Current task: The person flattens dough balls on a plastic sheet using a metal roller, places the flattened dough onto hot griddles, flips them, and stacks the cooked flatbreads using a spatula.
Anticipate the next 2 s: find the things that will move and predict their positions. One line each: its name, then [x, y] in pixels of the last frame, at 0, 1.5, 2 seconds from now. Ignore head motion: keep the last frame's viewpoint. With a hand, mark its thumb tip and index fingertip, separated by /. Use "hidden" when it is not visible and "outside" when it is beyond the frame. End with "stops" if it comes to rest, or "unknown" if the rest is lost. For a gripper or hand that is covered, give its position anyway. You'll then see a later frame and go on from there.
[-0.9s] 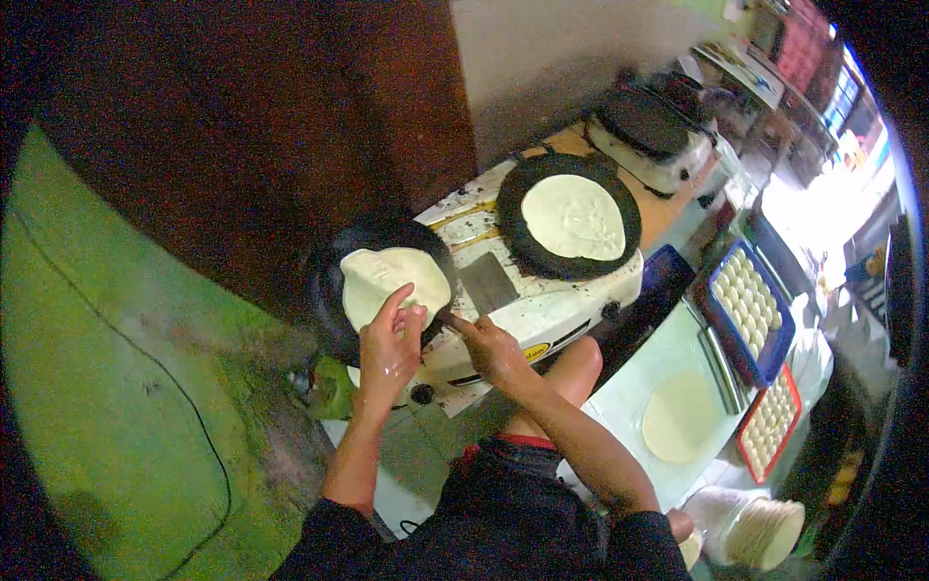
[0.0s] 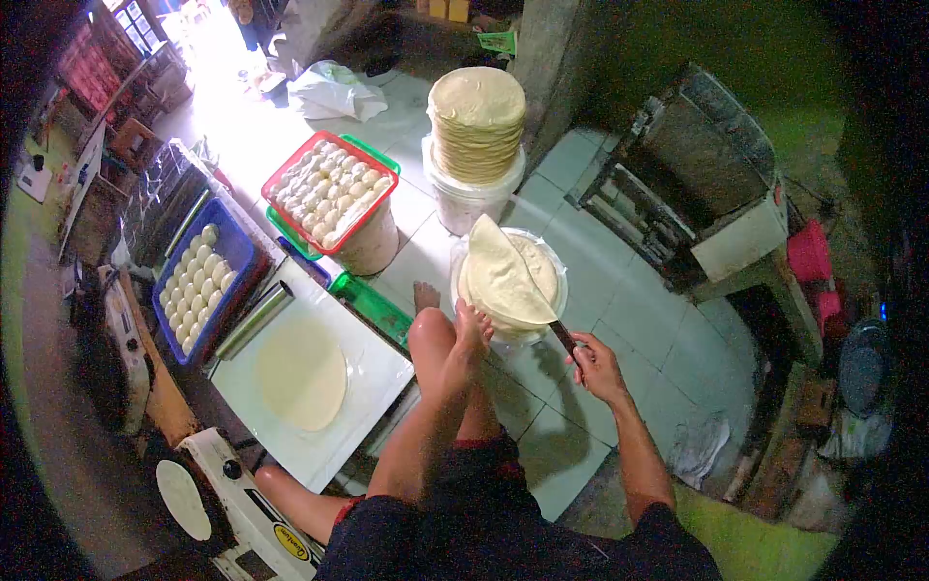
dark long-handled spatula: [557, 330] [497, 283] [439, 305]
left hand: [458, 299]/[471, 307] [339, 437]/[328, 426] [213, 341]/[207, 336]
right hand: [576, 351]/[569, 339] [527, 339]/[536, 332] [321, 347]/[322, 343]

